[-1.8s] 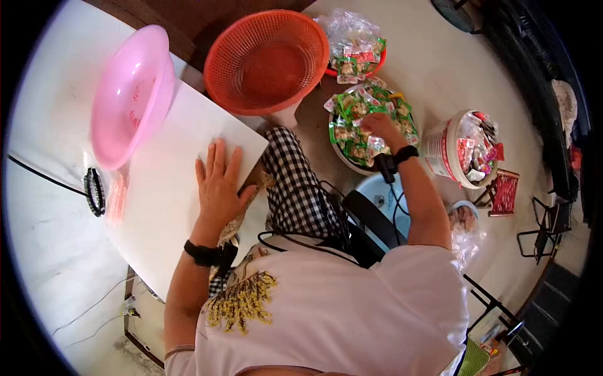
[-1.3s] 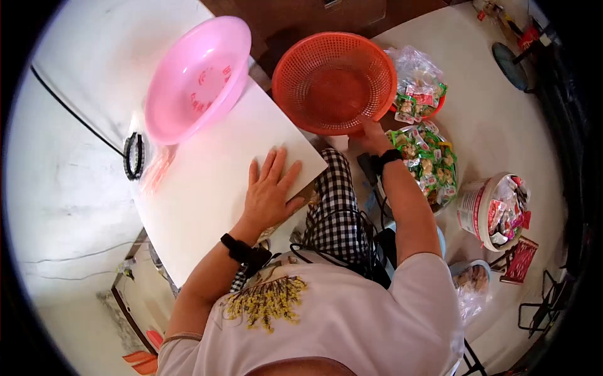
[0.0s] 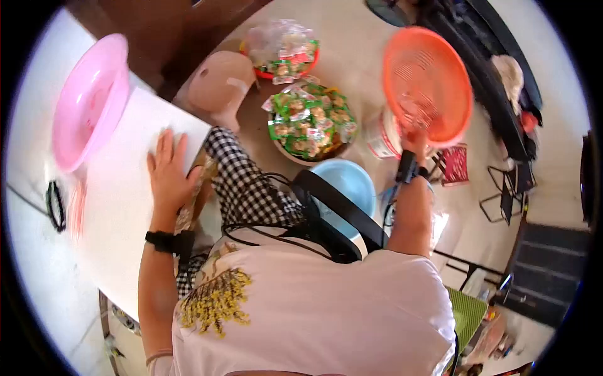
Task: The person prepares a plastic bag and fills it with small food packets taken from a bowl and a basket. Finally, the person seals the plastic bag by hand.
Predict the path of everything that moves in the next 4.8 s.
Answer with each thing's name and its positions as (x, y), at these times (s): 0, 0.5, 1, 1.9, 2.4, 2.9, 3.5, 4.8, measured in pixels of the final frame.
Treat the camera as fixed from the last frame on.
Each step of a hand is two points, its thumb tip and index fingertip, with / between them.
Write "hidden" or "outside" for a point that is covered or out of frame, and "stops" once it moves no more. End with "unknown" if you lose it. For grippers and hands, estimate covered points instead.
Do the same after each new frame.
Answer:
orange plastic colander basket: (427, 86) (431, 116) stops
pink plastic basin: (91, 102) (91, 102) (91, 102) (91, 102) (92, 101) (135, 43) (224, 71) (217, 80)
right hand: (401, 131)/(404, 128) (419, 127)/(413, 123) (337, 96)/(338, 91) (144, 51)/(159, 48) (126, 74)/(130, 76) (186, 70)/(181, 63) (257, 89)/(255, 91) (319, 141)/(319, 142)

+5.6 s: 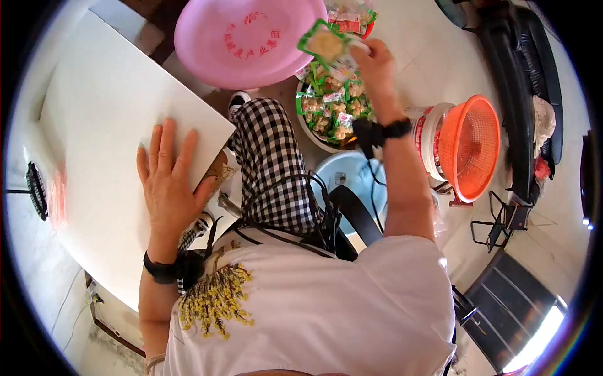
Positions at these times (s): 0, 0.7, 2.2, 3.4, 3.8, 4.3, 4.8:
pair of green food packets: (328, 45) (255, 48) stops
green food packet: hidden hidden (292, 13) (233, 17) stops
small bunch of green food packets: hidden hidden hidden hidden (360, 83) (339, 44) (281, 29)
right hand: (352, 49)/(355, 48) (358, 80)/(360, 81) (286, 28)/(291, 21) (325, 89)/(327, 79) (359, 92)/(364, 82) (347, 55)/(348, 45) (289, 41)/(287, 16)

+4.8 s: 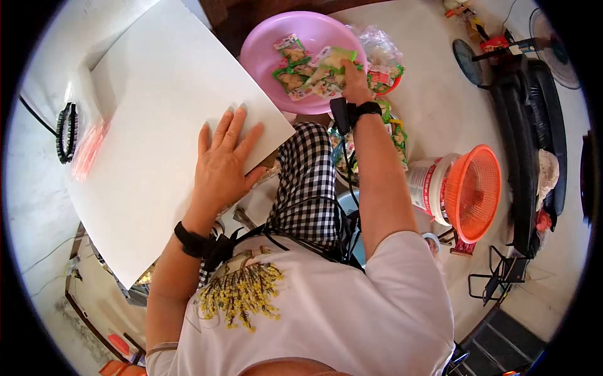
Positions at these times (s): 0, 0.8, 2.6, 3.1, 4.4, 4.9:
small bunch of green food packets: (330, 70) (307, 68) (307, 68) (307, 68) hidden hidden
green food packet: hidden hidden hidden (334, 142) (317, 78) (317, 78)
right hand: (336, 81)/(338, 60) (408, 122)/(408, 120) (363, 143)/(366, 144) (339, 150)/(334, 137) (342, 158)/(345, 157) (330, 156)/(335, 153)

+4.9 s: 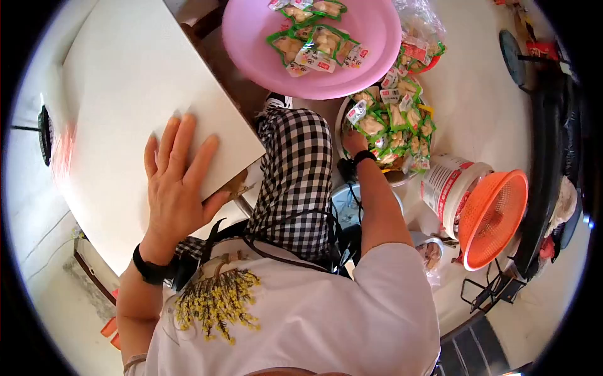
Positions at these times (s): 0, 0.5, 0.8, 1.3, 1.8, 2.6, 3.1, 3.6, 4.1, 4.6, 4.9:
green food packet: (359, 137) (402, 98) (324, 37) (323, 52) (323, 52) (323, 52) (323, 52) (323, 52) hidden hidden hidden
green food packet: hidden hidden hidden hidden (382, 90) (295, 32) (295, 32) (295, 32) (295, 32) hidden hidden
green food packet: hidden hidden hidden hidden hidden hidden hidden (400, 135) (328, 58) (318, 58) (318, 58)
green food packet: hidden hidden hidden hidden hidden hidden hidden hidden hidden (418, 156) (413, 143)
right hand: (340, 137)/(348, 133) (395, 131)/(406, 108) (411, 87)/(402, 84) (351, 100)/(366, 86) (371, 90)/(386, 87) (421, 121)/(419, 116) (387, 138)/(400, 134) (392, 137)/(399, 129) (389, 86)/(389, 64) (415, 162)/(426, 158) (404, 148)/(423, 140)

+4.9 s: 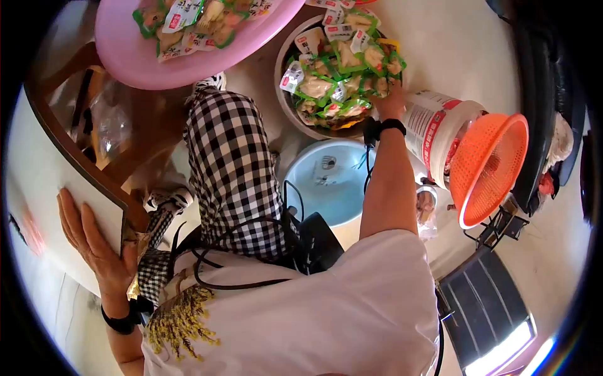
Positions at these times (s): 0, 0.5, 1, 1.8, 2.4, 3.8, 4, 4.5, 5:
green food packet: (382, 87) (382, 93) (394, 50) hidden hidden hidden hidden hidden hidden
right hand: (371, 94)/(393, 81) (366, 96)/(381, 96) (361, 62)/(368, 39) (305, 124)/(305, 121) (333, 124)/(333, 122) (297, 98)/(327, 98) (302, 92)/(315, 103) (332, 120)/(335, 119) (313, 114)/(312, 109)

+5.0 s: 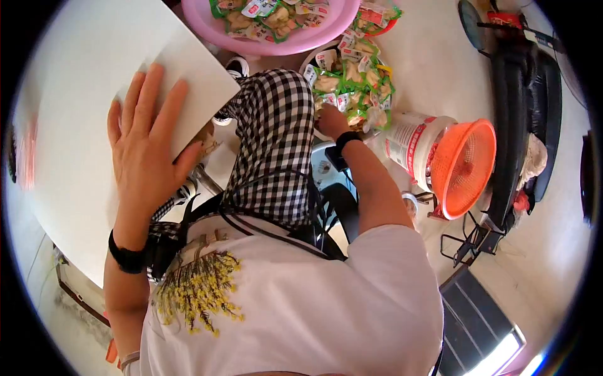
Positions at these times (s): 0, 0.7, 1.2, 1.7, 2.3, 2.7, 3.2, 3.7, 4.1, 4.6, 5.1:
green food packet: hidden (345, 101) (346, 6) (279, 12) (279, 12) (279, 12) (279, 12) hidden hidden hidden hidden
green food packet: hidden hidden hidden hidden (374, 96) (380, 104) (357, 6) (297, 0) stops
right hand: (322, 115)/(320, 112) (333, 111)/(334, 111) (382, 39)/(366, 32) (371, 111)/(374, 111) (364, 94)/(371, 99) (381, 105)/(382, 108) (417, 29)/(406, 21) (335, 67)/(335, 64) (323, 101)/(328, 98) (340, 77)/(353, 65) (313, 110)/(322, 100)

